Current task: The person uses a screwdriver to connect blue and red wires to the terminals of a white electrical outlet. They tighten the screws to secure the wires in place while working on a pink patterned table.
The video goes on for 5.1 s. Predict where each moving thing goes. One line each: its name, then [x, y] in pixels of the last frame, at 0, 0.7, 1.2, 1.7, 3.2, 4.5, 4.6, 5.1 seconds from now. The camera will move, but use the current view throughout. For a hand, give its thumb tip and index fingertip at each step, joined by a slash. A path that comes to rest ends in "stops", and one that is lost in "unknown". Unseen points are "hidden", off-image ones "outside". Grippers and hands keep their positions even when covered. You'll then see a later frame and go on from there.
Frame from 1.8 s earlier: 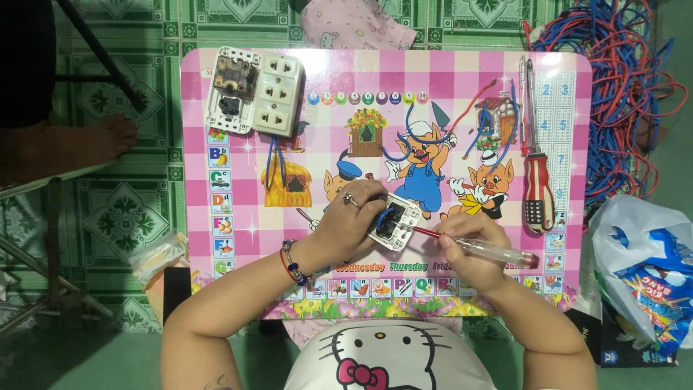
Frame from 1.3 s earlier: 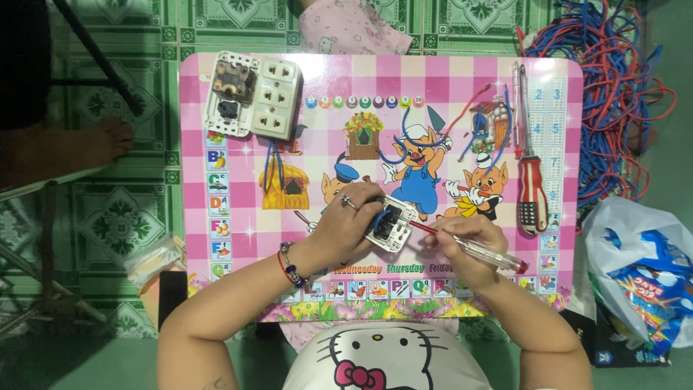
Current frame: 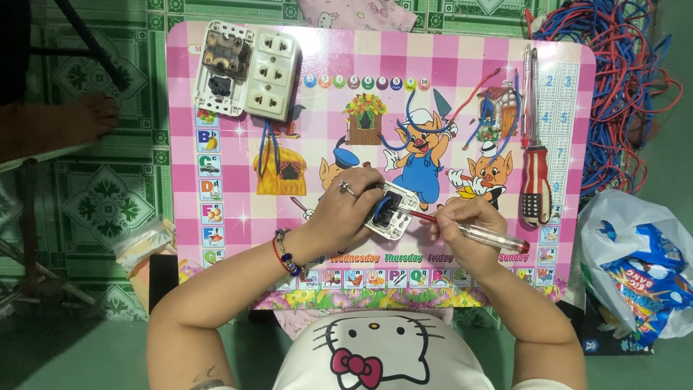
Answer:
white electrical outlet with blue wire: [391, 211] [389, 208] [391, 212] [392, 211] [381, 197] stops
clear-handled screwdriver with red shaft: [470, 231] [464, 232] [480, 227] [474, 233] [452, 217] [463, 218] [463, 218] [468, 221]
left hand: [387, 212]/[384, 194] [386, 209]/[383, 190] [388, 212]/[385, 195] [387, 212]/[385, 192] [372, 197]/[371, 181] [377, 200]/[375, 184] [376, 199]/[376, 185] [382, 214]/[373, 184]
right hand: [439, 217]/[451, 222] [426, 230]/[426, 219] [456, 224]/[453, 213] [468, 236]/[480, 228] [462, 227]/[470, 224] [493, 225]/[497, 219] [487, 227]/[494, 220] [497, 235]/[506, 224]

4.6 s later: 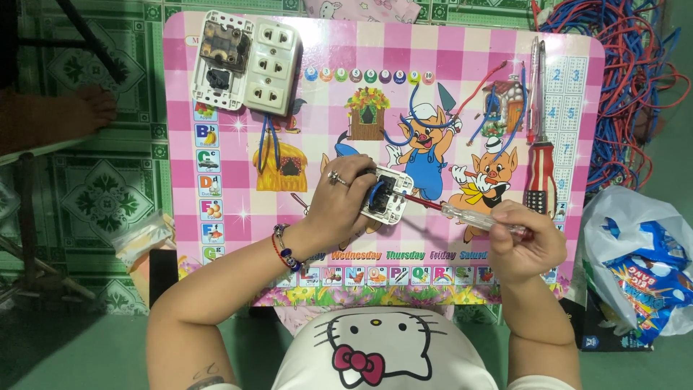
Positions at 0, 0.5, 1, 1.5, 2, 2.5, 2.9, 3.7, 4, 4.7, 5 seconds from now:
white electrical outlet with blue wire: [386, 195] [386, 195] [386, 195] [387, 195] [394, 205] [395, 204] [395, 204] [395, 204] [396, 205] [397, 213] [395, 216]
clear-handled screwdriver with red shaft: [466, 214] [471, 218] [465, 215] [469, 222] [433, 227] [418, 222] [414, 220] [411, 226] [410, 224] [410, 236] [410, 241]
left hand: [378, 195]/[378, 181] [383, 210]/[375, 180] [382, 208]/[375, 180] [380, 197]/[378, 179] [389, 209]/[386, 186] [390, 207]/[390, 184] [390, 208]/[396, 186] [391, 206]/[394, 185] [390, 206]/[395, 185] [390, 214]/[398, 192] [391, 215]/[399, 195]
right hand: [491, 224]/[497, 217] [500, 232]/[509, 221] [490, 233]/[503, 218] [497, 222]/[507, 217] [414, 214]/[414, 206] [404, 214]/[406, 212] [399, 215]/[401, 211] [405, 215]/[403, 212] [403, 218]/[401, 209] [400, 221]/[403, 222] [400, 224]/[404, 225]

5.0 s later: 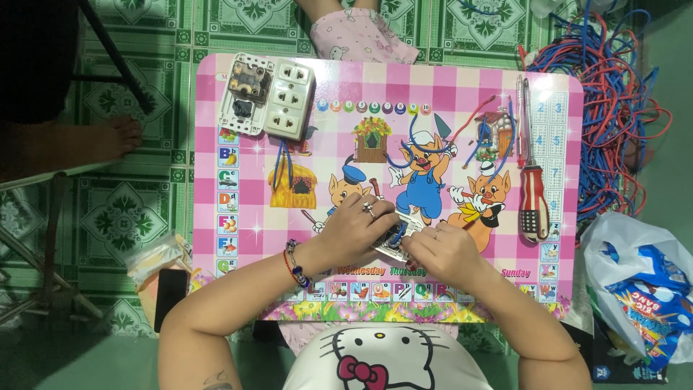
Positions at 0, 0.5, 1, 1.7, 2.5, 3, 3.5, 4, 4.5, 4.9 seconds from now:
white electrical outlet with blue wire: [397, 236] [398, 238] [397, 240] [393, 229] [391, 223] [390, 221] [390, 220] [390, 218] [390, 222] [395, 229]
clear-handled screwdriver with red shaft: [412, 260] [415, 254] [413, 264] [444, 258] [468, 236] [467, 237] [465, 226] [466, 223] [468, 226] [520, 239]
left hand: [393, 235]/[401, 216] [393, 230]/[402, 218] [393, 242]/[398, 217] [390, 235]/[392, 210] [391, 227]/[386, 206] [391, 227]/[385, 205] [390, 226]/[385, 205] [387, 224]/[385, 203] [388, 223]/[388, 203] [386, 233]/[390, 210]
right hand: [402, 244]/[405, 244] [408, 247]/[410, 244] [404, 248]/[407, 246] [426, 249]/[428, 240] [458, 232]/[467, 235] [458, 236]/[467, 235] [452, 230]/[460, 224] [463, 215]/[469, 203] [460, 226]/[478, 219] [521, 240]/[526, 231]

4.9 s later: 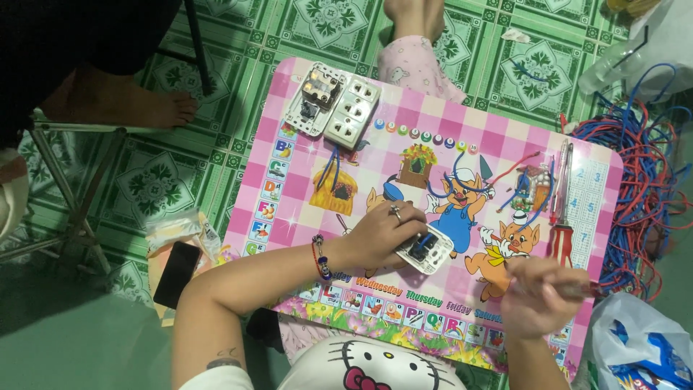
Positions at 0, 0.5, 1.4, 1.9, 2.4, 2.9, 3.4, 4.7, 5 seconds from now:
white electrical outlet with blue wire: [426, 249] [421, 263] [421, 260] [426, 256] [425, 249] stops
clear-handled screwdriver with red shaft: [547, 284] [447, 260] [484, 258] [539, 223] [558, 219] [562, 223] [551, 223] [549, 262] [509, 282]
left hand: [415, 252]/[425, 230] [416, 253]/[425, 244] [418, 255]/[423, 242] [416, 255]/[426, 237] [416, 256]/[424, 230] stops
right hand: [547, 286]/[555, 277] [433, 267]/[441, 254] [466, 253]/[471, 253] [524, 216]/[530, 210] [537, 212]/[542, 210] [540, 214]/[545, 212] [532, 218]/[536, 213] [573, 264]/[568, 223] [507, 289]/[509, 274]

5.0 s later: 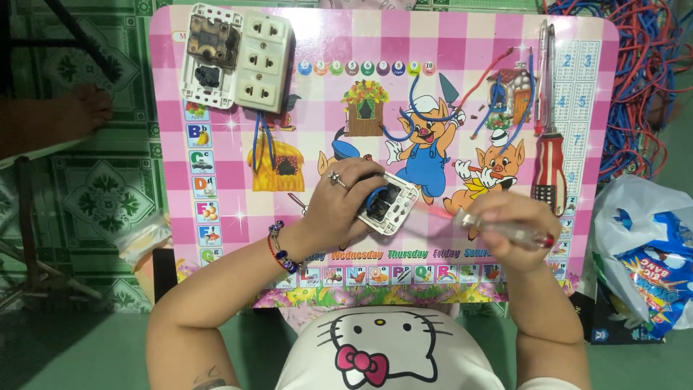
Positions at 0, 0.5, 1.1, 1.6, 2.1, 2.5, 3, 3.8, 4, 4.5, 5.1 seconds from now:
white electrical outlet with blue wire: [388, 204] [387, 201] [384, 195] [378, 189] [373, 183] stops
clear-handled screwdriver with red shaft: [489, 225] [474, 227] [468, 219] [459, 204] [453, 206] [451, 202] [460, 201] [459, 205] [457, 206] [449, 206] [455, 203]
left hand: [388, 206]/[388, 178] [388, 207]/[387, 175] [384, 200]/[387, 173] [378, 192]/[382, 169] [370, 184]/[376, 164] [367, 185]/[374, 162] [372, 188]/[381, 166] [369, 193]/[378, 167] [366, 191]/[377, 167] [367, 184]/[377, 161] [369, 186]/[379, 162]
right hand: [488, 233]/[488, 216] [475, 229]/[480, 224] [467, 225]/[507, 211] [457, 215]/[470, 203] [455, 215]/[460, 212] [465, 204]/[475, 202] [469, 208]/[481, 200] [469, 216]/[482, 206] [462, 221]/[479, 208] [457, 210]/[468, 204] [471, 197]/[479, 201]

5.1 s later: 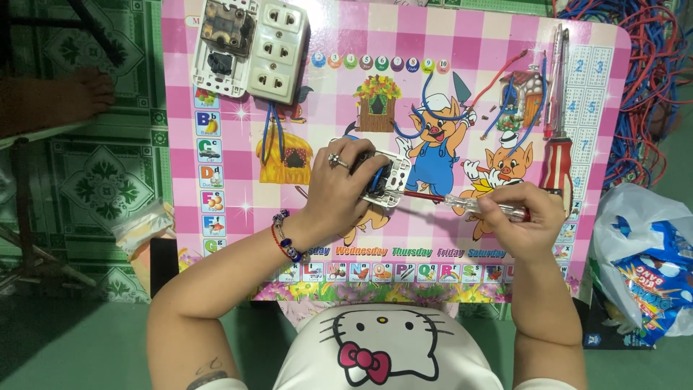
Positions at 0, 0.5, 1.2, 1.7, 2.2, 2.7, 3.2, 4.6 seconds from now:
white electrical outlet with blue wire: [384, 179] [384, 177] [387, 179] [397, 194] [402, 197] [397, 187] [400, 189] [394, 194]
clear-handled screwdriver with red shaft: [463, 203] [460, 199] [530, 192] [415, 212] [415, 214] [510, 111] hidden [428, 234]
left hand: [377, 181]/[389, 158] [377, 179]/[387, 156] [375, 185]/[389, 160] [397, 195]/[405, 176] [392, 201]/[405, 175] [399, 197]/[405, 165] [394, 203]/[405, 167] [383, 207]/[394, 157]
right hand: [480, 197]/[488, 201] [465, 205]/[482, 200] [563, 206]/[563, 188] [406, 210]/[407, 202] [415, 209]/[409, 204] [512, 123]/[514, 114] [618, 182]/[652, 145] [449, 268]/[458, 254]

